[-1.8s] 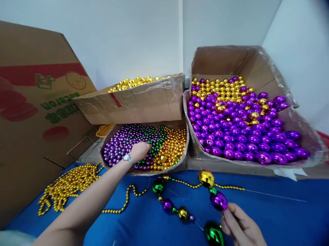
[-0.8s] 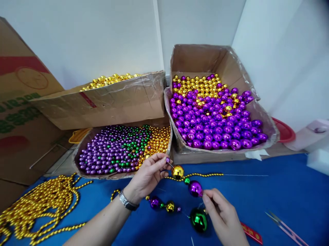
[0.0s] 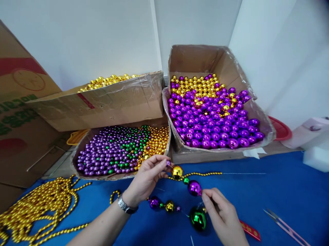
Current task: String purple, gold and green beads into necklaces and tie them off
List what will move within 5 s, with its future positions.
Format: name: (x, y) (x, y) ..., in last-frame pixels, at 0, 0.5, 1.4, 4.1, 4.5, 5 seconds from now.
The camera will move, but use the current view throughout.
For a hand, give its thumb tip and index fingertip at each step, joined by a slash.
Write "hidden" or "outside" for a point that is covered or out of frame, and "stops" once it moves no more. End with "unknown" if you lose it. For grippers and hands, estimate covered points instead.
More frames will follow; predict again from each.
purple, gold and green bead necklace: (185, 210) (198, 215) (180, 208) outside stops
long beading needle: (185, 180) (206, 182) (286, 126) (198, 171) (195, 184) (183, 206)
small purple bead: (168, 163) (186, 171) (231, 191) (195, 216) stops
large green bead: hidden hidden hidden (28, 241) (122, 199) (156, 196)
left hand: (167, 161)/(169, 160) (205, 183)/(206, 185) (204, 218)/(201, 208) (34, 245)/(38, 216) (112, 198)/(124, 181) (149, 191)/(157, 183)
right hand: (204, 196)/(199, 195) (212, 188)/(206, 182) (275, 160)/(265, 160) (204, 196)/(197, 187) (207, 217)/(199, 203) (207, 239)/(198, 227)

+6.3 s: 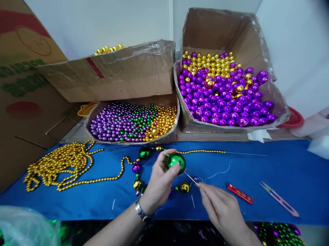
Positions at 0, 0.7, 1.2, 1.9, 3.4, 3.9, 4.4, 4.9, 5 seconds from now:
long beading needle: (190, 178) (191, 166) (190, 161) (190, 155) (195, 156) (205, 138) (210, 138) (197, 143) (197, 143)
large green bead: (176, 163) (197, 174) (198, 169) (197, 164) (198, 159) (203, 169) stops
medium purple bead: hidden hidden hidden hidden hidden hidden (205, 103) (189, 117) (189, 118)
left hand: (178, 163)/(174, 151) (174, 160)/(175, 148) (159, 125)/(159, 125) (168, 122)/(167, 121) (196, 142)/(198, 146) (209, 106)/(204, 109) (209, 107)/(210, 101) (188, 114)/(191, 114) (188, 115)/(191, 115)
right hand: (205, 194)/(197, 185) (208, 191)/(201, 184) (209, 185)/(203, 179) (209, 178)/(202, 178) (206, 165)/(203, 161) (209, 154)/(201, 152) (215, 157)/(207, 153) (209, 164)/(201, 158) (208, 164)/(202, 158)

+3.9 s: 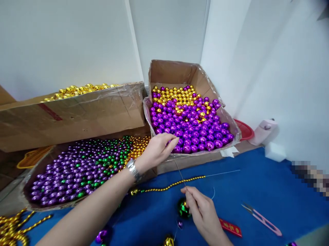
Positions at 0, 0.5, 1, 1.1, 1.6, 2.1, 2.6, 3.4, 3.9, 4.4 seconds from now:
long beading needle: (181, 175) (185, 174) (174, 183) (174, 183) (174, 187) (172, 194) (171, 183) (161, 188) (170, 183) (180, 181)
medium purple bead: hidden (173, 140) (160, 159) (159, 160) (162, 171) (160, 183) (177, 194) (170, 200) (177, 194) (189, 195)
small green bead: hidden hidden hidden hidden hidden hidden hidden (144, 169) (164, 176) (183, 186)
left hand: (178, 142)/(175, 144) (177, 144)/(178, 137) (157, 156)/(161, 155) (158, 157)/(162, 155) (166, 174)/(164, 166) (167, 192)/(165, 179) (121, 161)/(121, 162) (142, 167)/(145, 167) (158, 167)/(163, 160) (161, 120)/(160, 120)
right hand: (188, 195)/(180, 193) (193, 199)/(185, 194) (188, 209)/(180, 202) (188, 209)/(180, 203) (187, 208)/(179, 203) (183, 212)/(176, 205) (184, 212)/(180, 206) (179, 214)/(175, 219) (184, 208)/(179, 211) (195, 209)/(191, 211)

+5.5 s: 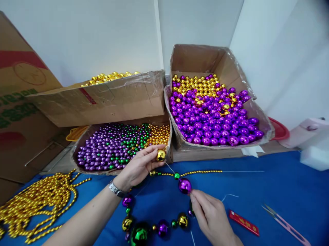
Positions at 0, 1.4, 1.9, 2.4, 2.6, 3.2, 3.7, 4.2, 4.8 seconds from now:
long beading needle: (175, 174) (178, 179) (177, 180) (178, 181) (178, 181) (178, 182) (179, 182) (181, 182) (186, 180)
large green bead: (192, 212) (192, 212) (192, 212) (192, 212) (192, 212) (192, 212) (192, 212) (192, 212) (185, 208)
medium purple bead: (185, 187) (185, 188) (184, 189) (184, 190) (185, 190) (185, 191) (185, 193) (188, 190) (193, 195)
small green bead: (177, 176) (178, 177) (177, 179) (177, 180) (177, 181) (177, 181) (178, 182) (180, 181) (188, 184)
medium gold bead: (161, 155) (169, 167) (167, 169) (167, 170) (167, 171) (167, 171) (168, 171) (172, 172) (183, 175)
left hand: (158, 151)/(164, 146) (173, 175)/(167, 154) (172, 175)/(166, 157) (172, 176)/(166, 158) (172, 177)/(167, 157) (172, 178)/(167, 158) (172, 178)/(167, 157) (178, 181)/(171, 158) (152, 155)/(156, 148)
right hand: (194, 199)/(190, 204) (194, 201)/(189, 202) (192, 202)/(187, 203) (195, 202)/(189, 203) (195, 203)/(189, 201) (194, 206)/(188, 203) (195, 207)/(189, 210) (198, 203)/(191, 197) (200, 199)/(196, 185)

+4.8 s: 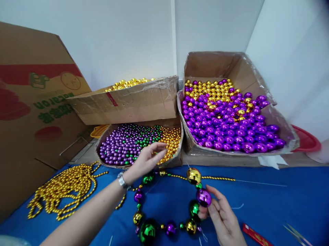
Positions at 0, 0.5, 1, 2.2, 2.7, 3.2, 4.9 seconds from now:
long beading needle: (196, 182) (196, 180) (191, 179) (187, 173) (189, 148) (193, 132) outside
large green bead: (195, 209) (197, 208) (198, 208) (198, 198) (203, 196) (204, 202) (187, 197)
medium purple bead: (204, 197) (202, 194) (199, 192) (197, 188) (201, 186) hidden (206, 201)
small green bead: (198, 186) (197, 183) (192, 181) (192, 181) hidden hidden (214, 200)
medium gold bead: (194, 176) (192, 174) (185, 173) (186, 175) (196, 177) (195, 179) (221, 198)
small purple bead: hidden hidden (174, 155) (183, 167) (195, 171) hidden (230, 200)
left hand: (165, 153)/(168, 147) (157, 150)/(156, 149) (173, 153)/(175, 151) (185, 164)/(185, 165) (188, 146)/(186, 148) (201, 131)/(197, 136) unknown
right hand: (211, 201)/(206, 188) (212, 200)/(207, 187) (210, 198)/(204, 185) (204, 194)/(203, 180) (212, 187)/(205, 173) (200, 172)/(192, 169) outside/(322, 150)

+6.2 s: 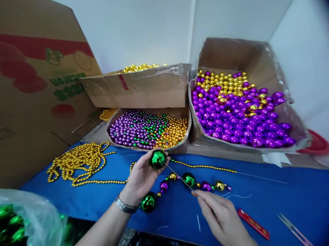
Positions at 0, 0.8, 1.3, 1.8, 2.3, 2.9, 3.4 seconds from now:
long beading needle: (180, 177) (189, 181) (184, 175) (194, 166) (196, 165) (189, 160) (190, 162)
large green bead: (158, 159) (172, 161) (184, 172) (200, 177) (201, 174) (195, 171) (196, 172)
left hand: (153, 152)/(160, 150) (176, 161)/(173, 148) (189, 182)/(182, 154) (172, 135)/(172, 134) (178, 131)/(179, 130) (179, 141)/(179, 141) (181, 144)/(180, 142)
right hand: (201, 203)/(192, 195) (207, 200)/(197, 192) (203, 197)/(194, 190) (210, 194)/(204, 192) (211, 189)/(205, 189) (206, 186)/(200, 188) (208, 188)/(201, 187)

